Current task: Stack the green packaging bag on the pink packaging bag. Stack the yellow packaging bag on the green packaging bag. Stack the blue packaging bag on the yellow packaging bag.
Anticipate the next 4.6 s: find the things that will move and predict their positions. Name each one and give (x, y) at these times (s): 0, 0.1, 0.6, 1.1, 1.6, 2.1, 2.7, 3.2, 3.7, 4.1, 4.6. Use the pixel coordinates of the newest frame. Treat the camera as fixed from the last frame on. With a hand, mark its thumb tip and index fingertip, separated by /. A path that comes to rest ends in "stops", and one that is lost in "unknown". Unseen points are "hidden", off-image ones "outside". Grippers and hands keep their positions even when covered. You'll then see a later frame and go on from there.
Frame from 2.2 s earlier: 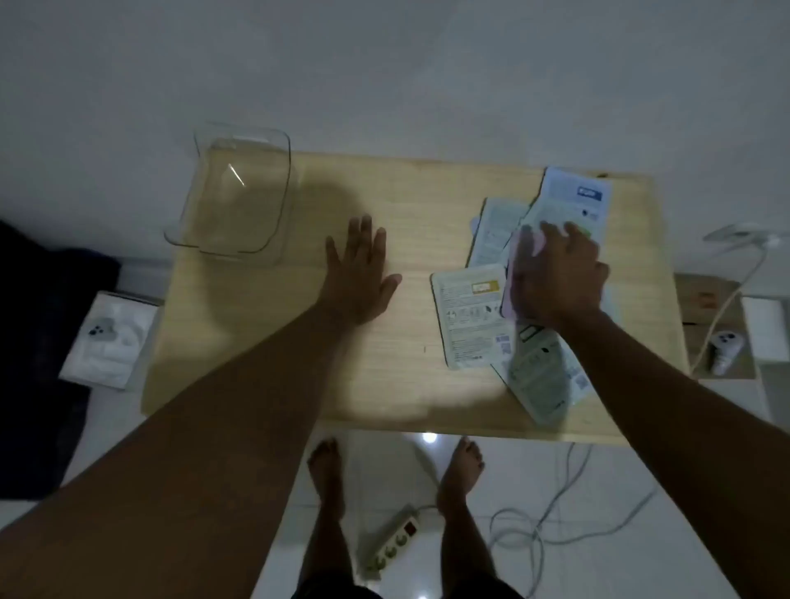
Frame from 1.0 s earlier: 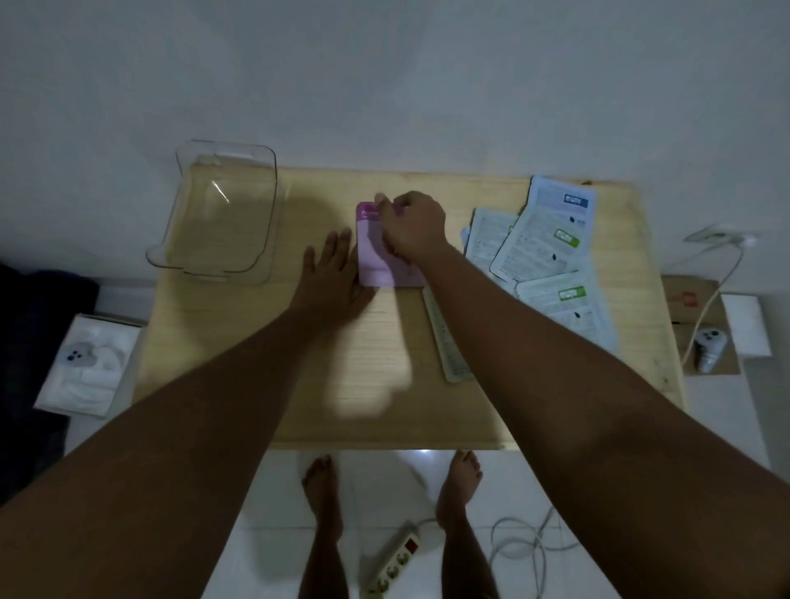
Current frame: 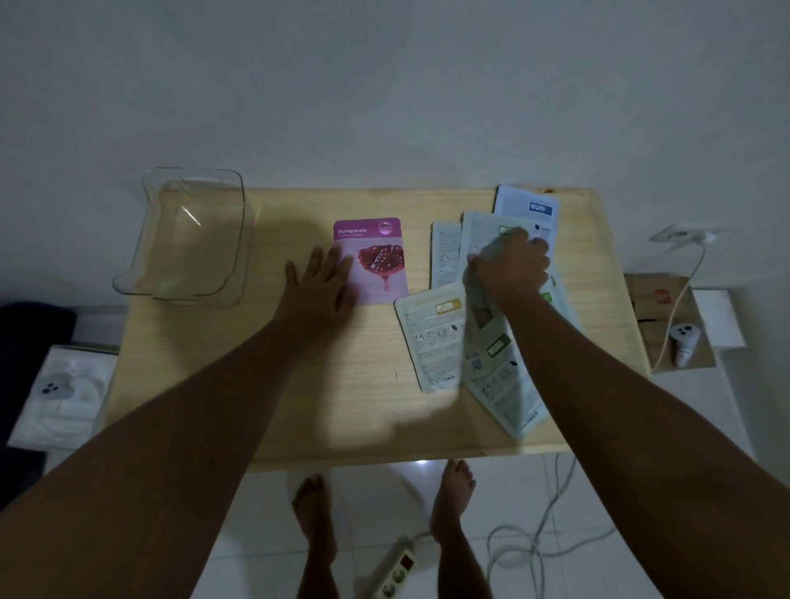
green cucumber mask packet: (494, 247) (490, 248) (430, 188) (360, 246) (365, 252) (365, 252) (365, 252) hidden hidden hidden hidden
yellow honey mask packet: (436, 336) (436, 336) (436, 336) (436, 336) (436, 336) (427, 342) (393, 249) (362, 254) (375, 257) stops
green cucumber mask packet: (446, 253) (446, 253) (446, 253) (446, 253) (446, 253) (446, 253) (446, 253) (446, 253) (465, 264) (449, 270) (407, 233)
left hand: (354, 291)/(347, 259) (352, 291)/(344, 259) (344, 286)/(334, 254) (340, 282)/(331, 247) (344, 288)/(336, 258) (347, 296)/(337, 263) (345, 294)/(337, 260) (346, 281)/(333, 244) (353, 284)/(344, 248) (353, 287)/(344, 252) (353, 291)/(343, 254)
right hand: (471, 256)/(512, 239) (472, 254)/(523, 231) (432, 182)/(430, 178) (367, 273)/(367, 249) (394, 286)/(393, 244) (433, 319)/(467, 272) (384, 216)/(389, 198) (366, 277)/(367, 242) (428, 270)/(443, 236) (439, 263)/(481, 239) (406, 229)/(408, 208)

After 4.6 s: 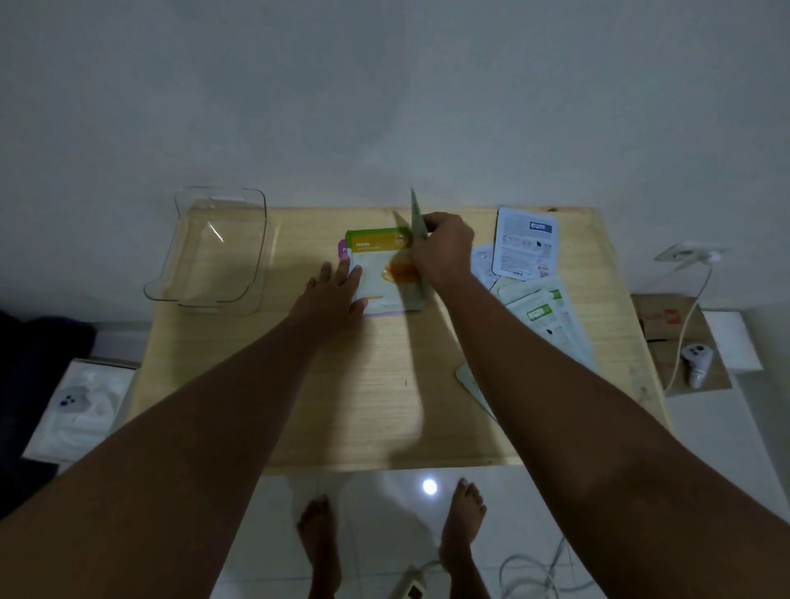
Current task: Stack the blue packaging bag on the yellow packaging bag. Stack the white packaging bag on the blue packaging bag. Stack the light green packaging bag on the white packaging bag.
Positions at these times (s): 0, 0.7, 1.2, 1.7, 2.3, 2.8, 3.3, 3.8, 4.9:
green cucumber mask packet: (418, 235) (389, 260) (403, 251) (403, 251) (403, 251) hidden hidden hidden hidden
blue blueberry mask packet: (526, 245) (526, 245) (526, 237) (522, 238) (404, 222) (394, 250) stops
blue blueberry mask packet: (484, 266) (484, 266) (484, 266) (484, 266) (484, 266) (484, 266) (476, 266) (473, 274) (408, 261)
right hand: (416, 242)/(418, 223) (383, 295)/(381, 263) (504, 250)/(516, 239) (517, 251)/(533, 254) (391, 239)/(398, 238) (390, 279)/(394, 257) (459, 275)/(515, 256) (455, 284)/(511, 268) (407, 227)/(403, 216)

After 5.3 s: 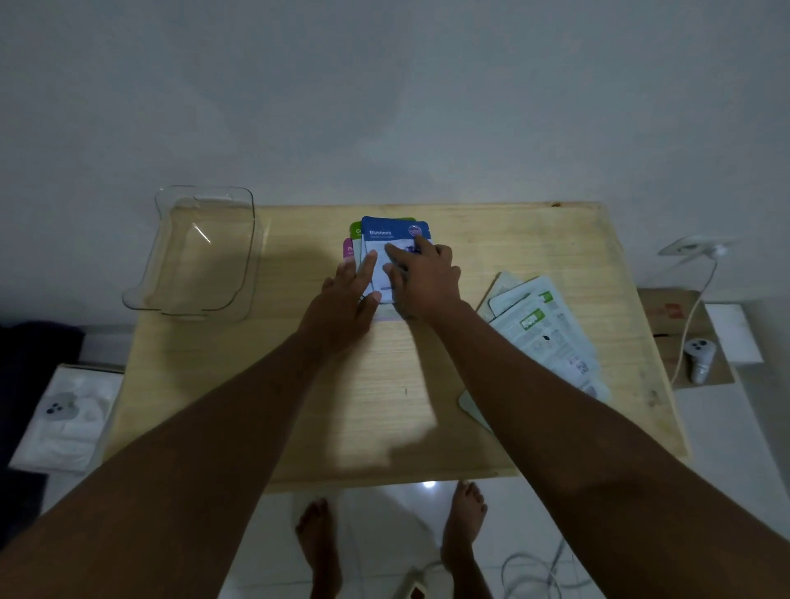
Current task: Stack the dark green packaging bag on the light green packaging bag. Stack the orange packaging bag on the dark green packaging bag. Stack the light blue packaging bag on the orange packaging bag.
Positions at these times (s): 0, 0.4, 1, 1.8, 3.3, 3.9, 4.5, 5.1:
green aloe vera mask packet: (541, 336) (541, 336) (536, 336) (462, 244) (403, 258) (403, 258) hidden hidden
dark green olive mask packet: hidden hidden hidden hidden (537, 335) (504, 288) (405, 259) (408, 260)
left hand: (379, 292)/(370, 253) (379, 298)/(367, 264) (379, 299)/(368, 265) (378, 302)/(366, 270) (380, 297)/(368, 264) (379, 296)/(368, 263) (379, 295)/(367, 261) (388, 295)/(378, 264)
right hand: (393, 264)/(394, 244) (484, 284)/(503, 252) (505, 325)/(535, 293) (450, 193)/(452, 193) (503, 338)/(545, 302) (500, 251)/(491, 241) (406, 251)/(398, 225) (468, 279)/(482, 243)

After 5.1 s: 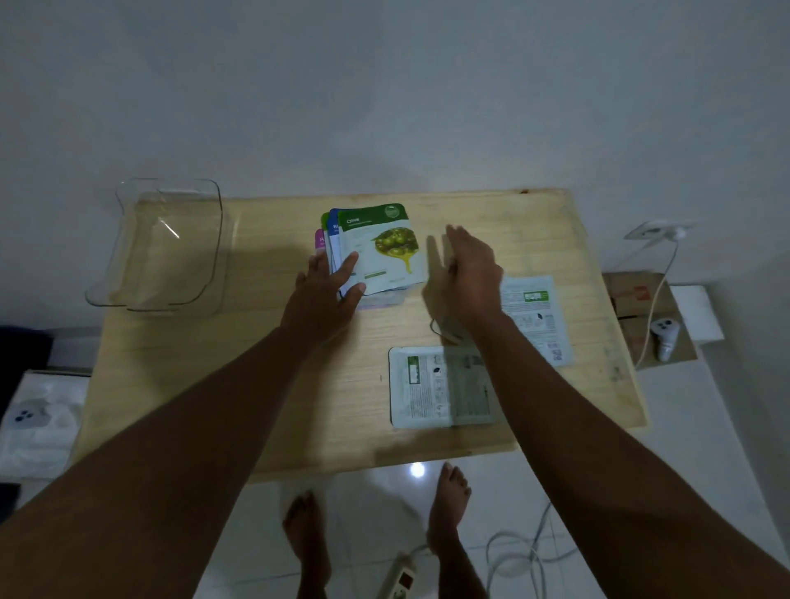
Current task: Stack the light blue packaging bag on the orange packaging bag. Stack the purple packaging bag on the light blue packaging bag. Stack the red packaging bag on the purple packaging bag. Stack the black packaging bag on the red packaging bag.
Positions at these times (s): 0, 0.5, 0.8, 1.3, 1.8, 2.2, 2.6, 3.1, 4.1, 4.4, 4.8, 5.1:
green aloe vera mask packet: (537, 320) (522, 323) (511, 318) (405, 248) (367, 250) (367, 248) (372, 247) (372, 247) (372, 247) (372, 247) hidden hidden
yellow honey mask packet: (447, 326) (447, 326) (447, 326) (447, 326) (447, 326) (447, 326) (457, 298) (444, 299) (442, 275) (395, 241) (370, 249) (368, 250)
left hand: (360, 284)/(350, 254) (361, 287)/(349, 259) (362, 286)/(348, 259) (350, 285)/(341, 252) (347, 285)/(338, 245) (337, 278)/(341, 247) (356, 286)/(346, 253) (355, 286)/(345, 253) (354, 286)/(341, 251) (355, 285)/(341, 253) (351, 280)/(341, 250) (361, 282)/(351, 247)
right hand: (438, 265)/(451, 231) (518, 306)/(534, 284) (517, 295)/(541, 271) (385, 205)/(387, 184) (366, 259)/(364, 242) (385, 254)/(376, 235) (437, 283)/(471, 256) (468, 283)/(490, 266) (467, 252)/(468, 257) (392, 213)/(393, 217) (373, 260)/(368, 239) (373, 253)/(369, 238)

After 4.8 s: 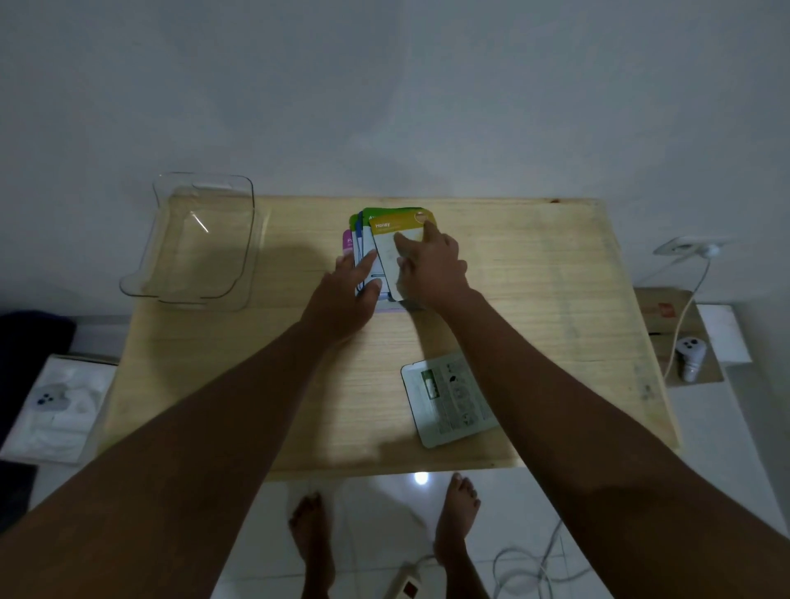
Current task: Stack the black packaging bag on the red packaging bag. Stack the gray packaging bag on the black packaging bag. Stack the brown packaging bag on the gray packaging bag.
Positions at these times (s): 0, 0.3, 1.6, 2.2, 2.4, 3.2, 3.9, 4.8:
dark green olive mask packet: (451, 399) (451, 399) (447, 233) (394, 254) (392, 251) (383, 252) (386, 243) (373, 204)
left hand: (378, 282)/(370, 252) (389, 285)/(380, 249) (388, 287)/(376, 252) (372, 283)/(377, 259) (357, 255)/(358, 252) (375, 256)/(364, 259) (376, 247)/(377, 237) (366, 204)/(362, 194)
right hand: (402, 263)/(396, 242) (402, 256)/(398, 241) (435, 230)/(448, 223) (394, 259)/(396, 234) (400, 244)/(420, 217) (370, 259)/(409, 256) (398, 192)/(394, 238) (384, 198)/(374, 193)

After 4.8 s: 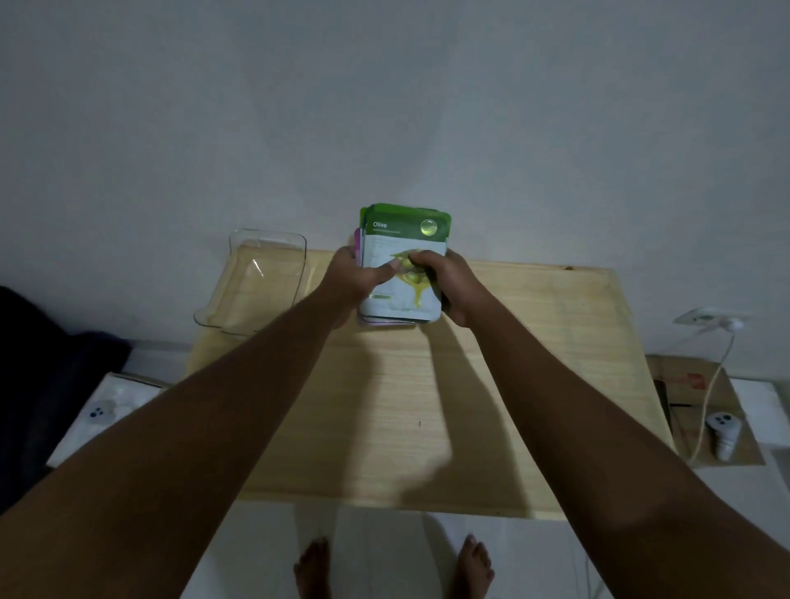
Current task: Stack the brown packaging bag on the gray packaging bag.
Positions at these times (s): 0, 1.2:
dark green olive mask packet: (404, 266) (260, 256)
left hand: (398, 265)/(395, 257) (246, 249)/(234, 228)
right hand: (413, 261)/(405, 256) (273, 250)/(295, 229)

